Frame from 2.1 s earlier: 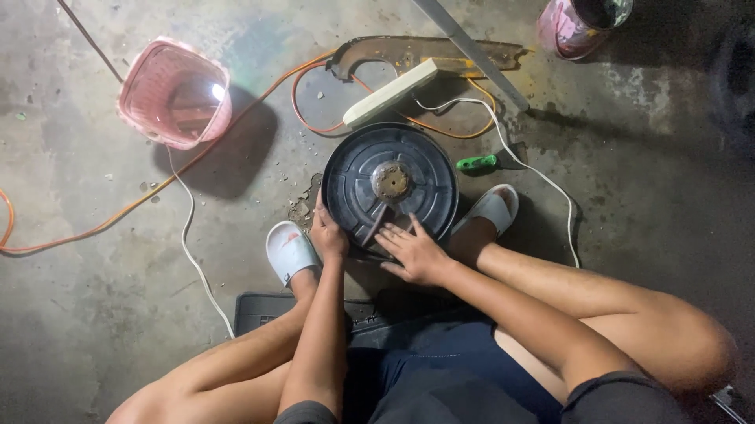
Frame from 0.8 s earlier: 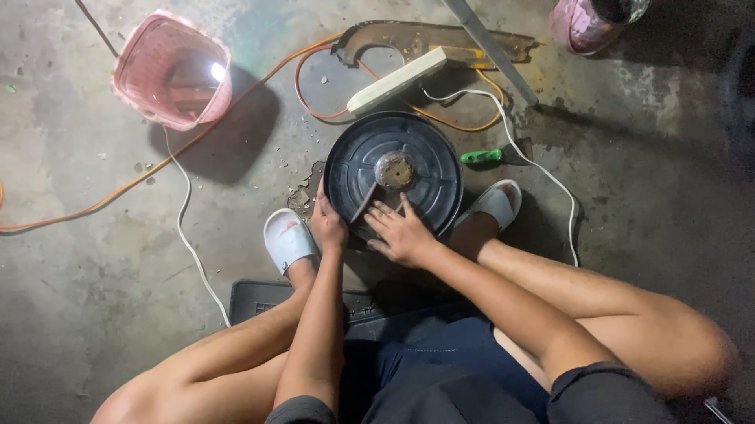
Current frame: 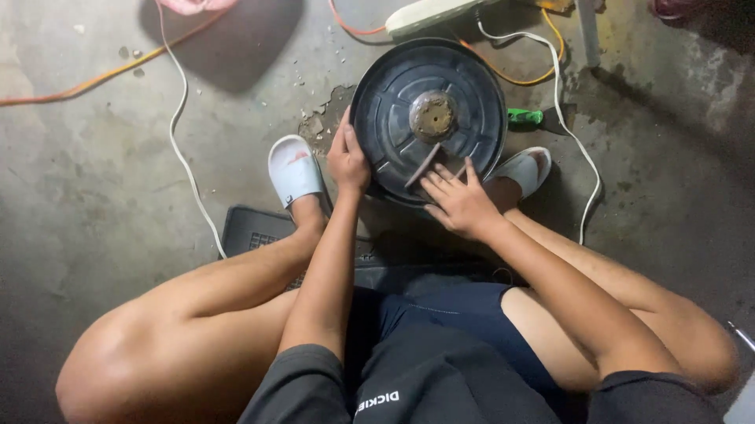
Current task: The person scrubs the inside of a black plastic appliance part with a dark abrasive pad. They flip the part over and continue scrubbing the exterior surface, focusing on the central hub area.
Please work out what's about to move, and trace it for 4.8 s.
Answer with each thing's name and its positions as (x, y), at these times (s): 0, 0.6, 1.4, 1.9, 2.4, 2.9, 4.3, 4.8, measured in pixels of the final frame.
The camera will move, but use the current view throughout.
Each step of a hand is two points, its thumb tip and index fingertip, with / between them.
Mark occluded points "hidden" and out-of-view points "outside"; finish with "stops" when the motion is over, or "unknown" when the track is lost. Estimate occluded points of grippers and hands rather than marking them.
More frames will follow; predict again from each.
dark abrasive pad: (438, 173) (411, 156) (405, 160) (402, 151) (403, 151) (400, 145) (411, 163) (411, 164)
right hand: (427, 208)/(423, 180) (394, 191)/(397, 160) (387, 190)/(393, 160) (381, 183)/(387, 154) (383, 181)/(388, 153) (382, 176)/(387, 147) (395, 192)/(396, 166) (397, 194)/(396, 169)

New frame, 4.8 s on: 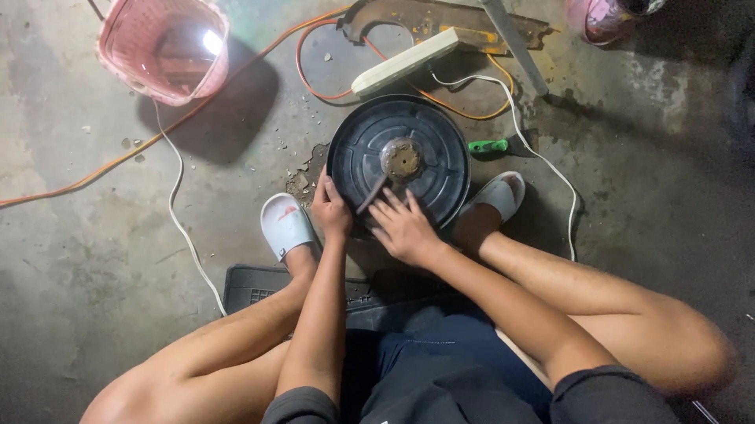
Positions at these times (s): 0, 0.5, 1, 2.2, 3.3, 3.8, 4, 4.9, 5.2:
dark abrasive pad: (383, 201) (384, 204) (385, 203) (372, 180) (374, 175) (395, 163) (389, 176) (409, 158) (399, 173)
left hand: (328, 177)/(327, 162) (328, 177)/(327, 162) (326, 173)/(327, 157) (328, 173)/(330, 157) (334, 174)/(333, 158) (361, 174)/(358, 158) (349, 173)/(344, 158) (369, 171)/(362, 160) (362, 178)/(361, 163)
right hand: (374, 231)/(370, 207) (376, 235)/(372, 210) (374, 236)/(372, 208) (357, 209)/(359, 182) (358, 199)/(361, 175) (383, 187)/(385, 164) (379, 204)/(375, 179) (398, 188)/(395, 162) (382, 201)/(388, 176)

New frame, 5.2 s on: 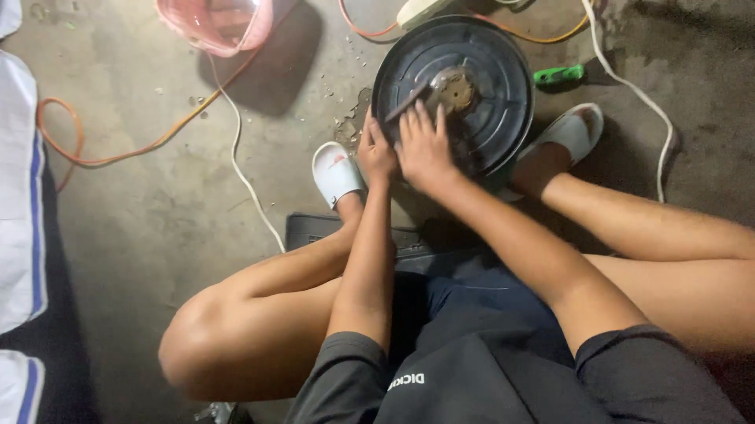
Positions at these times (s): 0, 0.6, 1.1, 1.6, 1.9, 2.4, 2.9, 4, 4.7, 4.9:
dark abrasive pad: (413, 113) (406, 96) (405, 101) (404, 94) (411, 106) (407, 98) (408, 102) (415, 121) (410, 102) (416, 120)
right hand: (395, 145)/(402, 118) (394, 121)/(392, 94) (388, 130)/(393, 102) (383, 124)/(393, 93) (386, 141)/(398, 107) (375, 143)/(397, 101) (377, 151)/(398, 105) (383, 167)/(405, 122) (379, 144)/(400, 103) (386, 166)/(407, 123)

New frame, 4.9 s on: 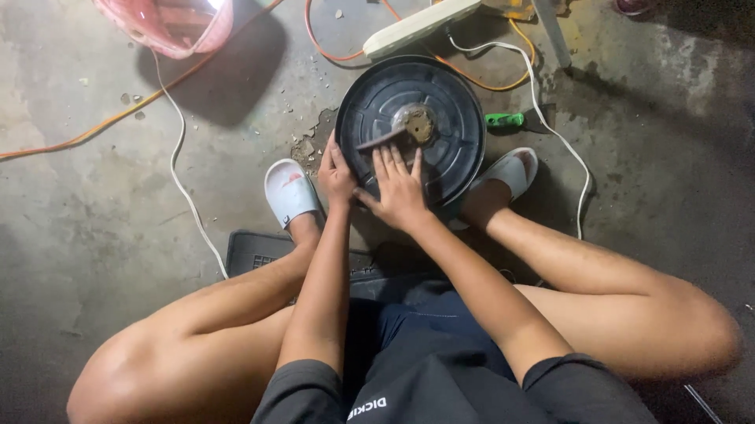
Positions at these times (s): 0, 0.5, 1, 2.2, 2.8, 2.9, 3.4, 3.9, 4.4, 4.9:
dark abrasive pad: (386, 151) (394, 168) (396, 168) (396, 157) (384, 132) (382, 130) (377, 120) (383, 114) (402, 86) (435, 88)
right hand: (354, 195)/(376, 152) (363, 214)/(383, 171) (365, 216)/(385, 171) (362, 203)/(386, 157) (346, 180)/(373, 132) (344, 176)/(372, 129) (342, 164)/(366, 117) (342, 152)/(371, 110) (349, 102)/(396, 81) (387, 100)/(428, 80)

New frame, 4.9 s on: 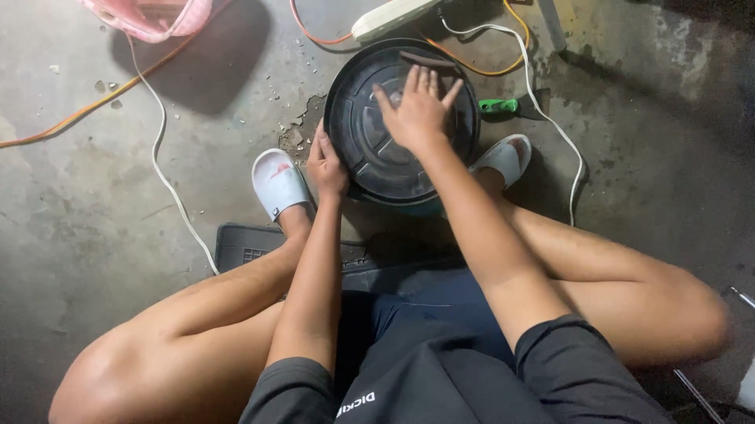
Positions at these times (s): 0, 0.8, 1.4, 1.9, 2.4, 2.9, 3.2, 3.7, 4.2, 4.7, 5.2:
dark abrasive pad: (426, 73) (456, 116) (444, 105) (441, 102) (447, 105) (444, 93) (445, 93) (446, 108) (445, 94) (447, 103) (445, 100)
right hand: (376, 86)/(418, 66) (421, 162)/(445, 118) (403, 155)/(431, 109) (401, 148)/(428, 102) (409, 154)/(437, 105) (406, 145)/(435, 92) (405, 146)/(432, 95) (403, 163)/(432, 113) (404, 143)/(434, 92) (401, 153)/(435, 101) (404, 151)/(431, 102)

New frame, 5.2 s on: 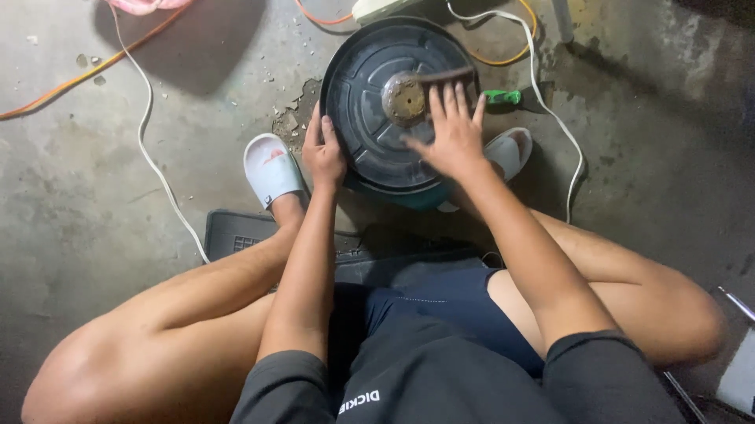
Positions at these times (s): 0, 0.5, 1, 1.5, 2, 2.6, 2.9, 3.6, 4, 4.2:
dark abrasive pad: (448, 88) (450, 78) (452, 108) (451, 106) (426, 127) (428, 130) (443, 119) (454, 90) (450, 73) (437, 56)
right hand: (403, 140)/(433, 90) (401, 128)/(434, 81) (402, 156)/(435, 113) (388, 137)/(437, 100) (368, 163)/(414, 123) (371, 166)/(412, 128) (386, 155)/(425, 120) (426, 143)/(439, 99) (432, 127)/(437, 81) (424, 111)/(423, 66)

